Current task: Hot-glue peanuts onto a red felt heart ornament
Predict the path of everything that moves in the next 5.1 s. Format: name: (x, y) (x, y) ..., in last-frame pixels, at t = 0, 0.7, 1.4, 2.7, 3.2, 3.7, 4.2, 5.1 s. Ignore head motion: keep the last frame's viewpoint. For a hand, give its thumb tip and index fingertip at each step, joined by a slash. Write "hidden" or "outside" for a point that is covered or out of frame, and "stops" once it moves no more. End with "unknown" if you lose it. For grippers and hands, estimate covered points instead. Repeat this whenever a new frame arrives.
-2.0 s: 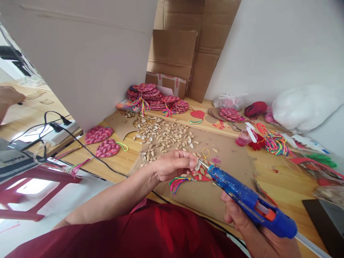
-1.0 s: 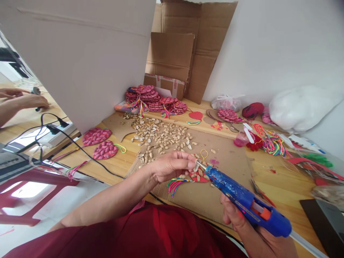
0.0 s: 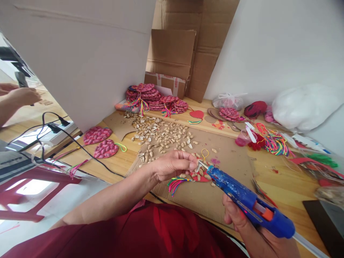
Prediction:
blue hot glue gun: (247, 201) (247, 199) (245, 198) (243, 196) (231, 195) (252, 203) (239, 204) (238, 206)
pale peanut shell half: (198, 167) (198, 166) (197, 165) (197, 165) (196, 157) (195, 156) (196, 155) (197, 158)
left hand: (198, 167)/(197, 168) (198, 167)/(196, 169) (197, 166)/(196, 168) (197, 165)/(195, 166) (199, 165)/(196, 164) (195, 157)/(193, 162) (196, 155)/(191, 162) (197, 158)/(196, 162)
right hand: (227, 203)/(230, 214) (227, 202)/(227, 210) (227, 201)/(228, 208) (226, 200)/(227, 208) (222, 195)/(225, 196) (232, 199)/(231, 197) (222, 204)/(223, 207) (223, 201)/(223, 206)

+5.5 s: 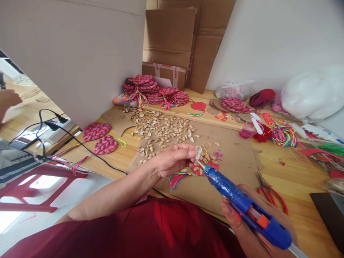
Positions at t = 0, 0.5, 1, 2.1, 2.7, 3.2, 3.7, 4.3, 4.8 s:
blue hot glue gun: (243, 204) (244, 204) (245, 203) (243, 202) (247, 198) (232, 202) (280, 210) (255, 163) (244, 162)
pale peanut shell half: (198, 152) (198, 153) (198, 152) (197, 150) (200, 152) (201, 153) (201, 153) (217, 169) hidden
left hand: (198, 153)/(197, 158) (197, 153)/(197, 158) (197, 152)/(196, 159) (196, 150)/(191, 157) (200, 153)/(197, 160) (201, 153)/(197, 159) (201, 154)/(199, 156) (216, 170)/(215, 170) (215, 165)/(211, 166)
right hand: (228, 198)/(228, 204) (229, 198)/(229, 204) (229, 199)/(228, 201) (226, 197)/(228, 199) (229, 200)/(230, 199) (228, 202)/(227, 186) (251, 203)/(243, 197) (247, 163)/(240, 168) (236, 163)/(231, 165)

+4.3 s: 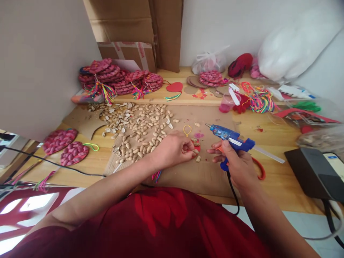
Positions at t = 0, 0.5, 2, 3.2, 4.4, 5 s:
blue hot glue gun: (230, 138) (221, 138) (219, 140) stops
left hand: (195, 152)/(193, 153) (195, 148)/(192, 149) (195, 148)/(192, 149) (196, 148)/(193, 149) (196, 149)/(194, 148) (189, 141)/(194, 143)
right hand: (222, 140)/(218, 145) (213, 141)/(210, 144) (211, 142)/(208, 143) stops

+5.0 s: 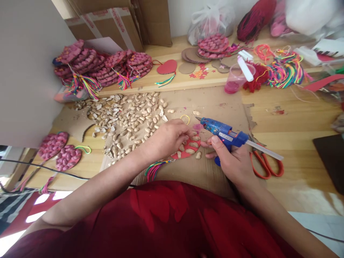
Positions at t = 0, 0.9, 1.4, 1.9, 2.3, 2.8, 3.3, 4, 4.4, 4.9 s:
blue hot glue gun: (221, 133) (224, 132) (223, 133) (220, 134) (217, 133) (234, 130) (232, 131) (240, 137) (228, 147) (229, 144)
pale peanut shell half: (190, 151) (190, 151) (190, 151) (190, 151) (190, 151) (190, 151) (190, 151) (190, 151) (186, 153) (180, 156)
left hand: (186, 136)/(192, 138) (192, 142)/(192, 144) (191, 142)/(191, 144) (192, 142)/(191, 144) (191, 142)/(191, 144) (189, 148)/(188, 148) (193, 150)/(190, 149) (189, 155)/(187, 152) (185, 160)/(181, 158) (178, 165)/(176, 158)
right hand: (212, 138)/(208, 135) (213, 136)/(211, 139) (212, 139)/(206, 138) (209, 140)/(205, 137) (207, 140)/(204, 139) (225, 134)/(216, 139) (223, 136)/(215, 139) (234, 144)/(221, 144) (224, 157)/(212, 160) (229, 150)/(210, 160)

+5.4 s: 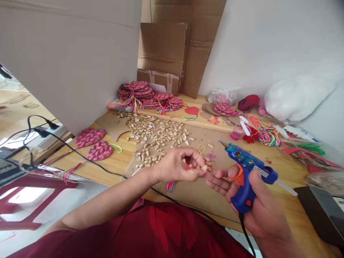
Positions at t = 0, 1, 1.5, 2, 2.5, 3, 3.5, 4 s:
blue hot glue gun: (248, 164) (246, 187) stops
pale peanut shell half: (204, 168) (191, 160) (193, 161) stops
left hand: (204, 172)/(201, 168) (189, 162)/(193, 161) (190, 163)/(194, 162) stops
right hand: (253, 169)/(231, 176) (228, 199)/(222, 198) (229, 200)/(227, 207) (230, 199)/(229, 205) (232, 197)/(229, 203) (231, 196)/(229, 205) (229, 198)/(225, 200) (231, 195)/(230, 205)

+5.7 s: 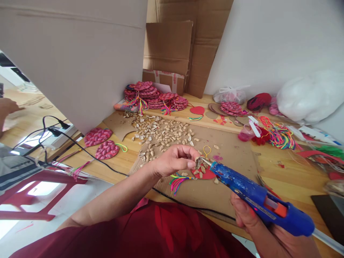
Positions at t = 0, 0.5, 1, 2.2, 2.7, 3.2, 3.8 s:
blue hot glue gun: (256, 196) (257, 204) (252, 206) hidden hidden hidden (253, 205)
left hand: (198, 166)/(198, 163) (196, 162)/(196, 160) stops
right hand: (233, 204)/(233, 201) (236, 207)/(233, 202) (234, 215)/(231, 206) unknown

